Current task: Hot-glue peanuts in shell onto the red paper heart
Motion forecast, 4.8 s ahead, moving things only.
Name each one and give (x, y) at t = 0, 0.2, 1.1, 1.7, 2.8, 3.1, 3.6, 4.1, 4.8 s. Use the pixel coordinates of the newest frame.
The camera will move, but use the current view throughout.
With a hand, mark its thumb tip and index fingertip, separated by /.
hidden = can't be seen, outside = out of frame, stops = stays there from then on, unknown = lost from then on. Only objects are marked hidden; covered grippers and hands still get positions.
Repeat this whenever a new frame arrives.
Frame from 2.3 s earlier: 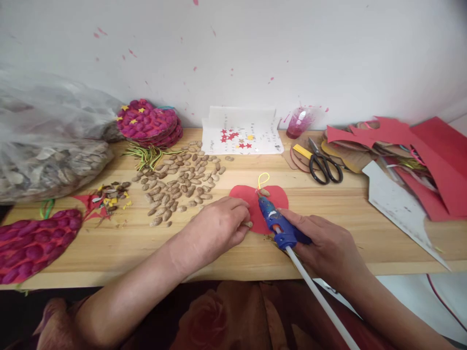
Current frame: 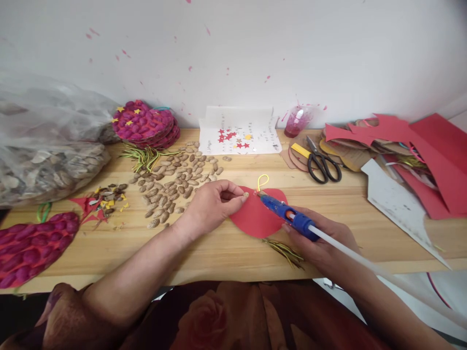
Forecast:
blue hot glue gun: (289, 215) (289, 213) (293, 206) (294, 204) (292, 205) (292, 204) (292, 207) (294, 203) (294, 201)
right hand: (288, 227)/(283, 213) (287, 222)/(282, 212) (284, 217)/(285, 219) (283, 215)/(286, 219) (282, 215)/(284, 218) (282, 215)/(283, 215) (283, 217)/(285, 220) (284, 215)/(289, 222) (284, 212)/(284, 214)

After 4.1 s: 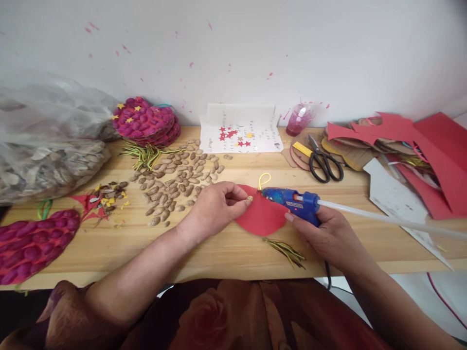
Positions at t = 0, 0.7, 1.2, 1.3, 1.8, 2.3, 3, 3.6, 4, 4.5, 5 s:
blue hot glue gun: (296, 202) (296, 200) (298, 197) (298, 196) (301, 192) (299, 196) (300, 199) (306, 197) (307, 203) (313, 195) (313, 194)
peanut in shell: (250, 198) (250, 199) (250, 199) (250, 199) (250, 197) (250, 198) (246, 192) (252, 188) (255, 189) (256, 190) (258, 193)
left hand: (253, 201)/(247, 203) (253, 201)/(247, 203) (253, 202)/(247, 204) (253, 202)/(247, 205) (252, 201)/(247, 203) (253, 201)/(247, 203) (252, 191)/(245, 191) (258, 191)/(251, 185) (260, 192)/(255, 187) (260, 192)/(255, 188) (259, 195)/(257, 192)
right hand: (286, 214)/(290, 221) (286, 211)/(286, 213) (288, 209)/(299, 221) (288, 209)/(299, 220) (295, 205)/(296, 210) (291, 208)/(300, 219) (291, 212)/(294, 219) (296, 210)/(296, 215) (299, 215)/(298, 223) (301, 205)/(296, 212) (302, 203)/(294, 204)

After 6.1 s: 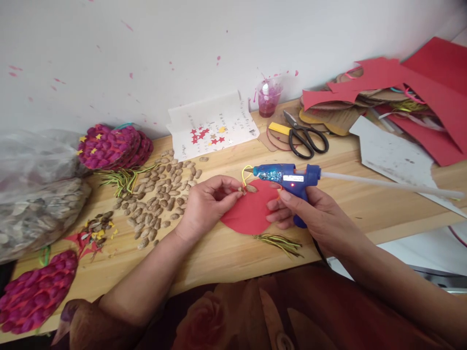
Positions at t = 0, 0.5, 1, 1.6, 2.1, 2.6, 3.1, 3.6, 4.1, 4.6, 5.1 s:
blue hot glue gun: (290, 177) (290, 179) (290, 187) (291, 186) (292, 185) (272, 172) (271, 173) (299, 161) (293, 161) (276, 164) (273, 163)
peanut in shell: (242, 191) (233, 184) (238, 190) (240, 190) (239, 190) (240, 189) (240, 189) (238, 191) (241, 190) (243, 188) hidden
left hand: (244, 193)/(241, 189) (236, 189)/(232, 181) (233, 192)/(240, 188) (239, 193)/(245, 188) (237, 190)/(240, 189) (236, 190)/(239, 192) (237, 190)/(241, 192) (226, 192)/(235, 185) (232, 197)/(243, 189) (234, 202)/(245, 190) (235, 203)/(244, 189)
right hand: (277, 190)/(277, 196) (277, 194)/(277, 197) (277, 202)/(277, 205) (278, 202)/(281, 209) (280, 199)/(279, 206) (262, 186)/(256, 185) (259, 186)/(254, 184) (285, 174)/(277, 173) (280, 174)/(272, 169) (264, 178)/(262, 182) (262, 177)/(261, 181)

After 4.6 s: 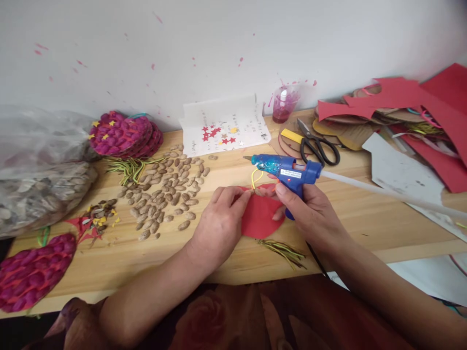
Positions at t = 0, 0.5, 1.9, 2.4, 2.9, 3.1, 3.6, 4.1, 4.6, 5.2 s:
blue hot glue gun: (289, 171) (286, 170) (282, 172) (320, 180) (317, 197) (317, 198) (314, 198) (312, 201) stops
left hand: (240, 204)/(253, 193) (241, 206)/(251, 192) (240, 208)/(255, 193) (172, 216)/(171, 191) (170, 237)/(179, 228) (178, 227)/(186, 226) (190, 229)/(192, 213) (187, 233)/(186, 213) (191, 229)/(200, 218) (189, 234)/(188, 222)
right hand: (275, 183)/(271, 187) (274, 183)/(271, 186) (271, 185)/(269, 184) (294, 189)/(292, 181) (292, 210)/(293, 198) (294, 214)/(294, 200) (288, 216)/(293, 205) (286, 220)/(292, 212) (285, 217)/(293, 206) (284, 218)/(293, 211)

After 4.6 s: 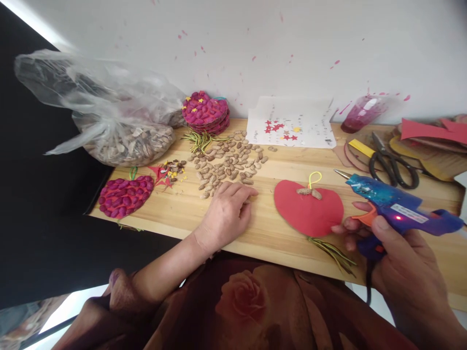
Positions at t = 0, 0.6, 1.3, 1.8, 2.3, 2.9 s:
blue hot glue gun: (396, 207) (393, 206) (392, 206) (391, 207) (385, 205) (391, 205)
peanut in shell: (245, 201) (240, 201) stops
left hand: (247, 203)/(257, 196) (244, 207)/(247, 195) (215, 184)/(217, 189) (212, 187)/(209, 192) (204, 183)/(189, 191) (234, 200)/(242, 197)

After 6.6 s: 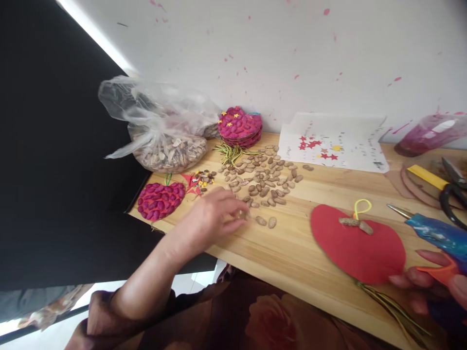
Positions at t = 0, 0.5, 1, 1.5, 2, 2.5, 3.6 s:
blue hot glue gun: hidden hidden hidden (301, 218) (303, 220) (316, 224) (441, 259)
peanut in shell: (243, 214) (263, 237) stops
peanut in shell: hidden (248, 220) (252, 225) (238, 221) (238, 228) (233, 230) (247, 218)
left hand: (245, 216)/(248, 211) (251, 228)/(255, 217) (251, 229)/(257, 223) (235, 222)/(240, 221) (233, 234)/(243, 229) (224, 227)/(228, 223) (217, 201)/(222, 192)

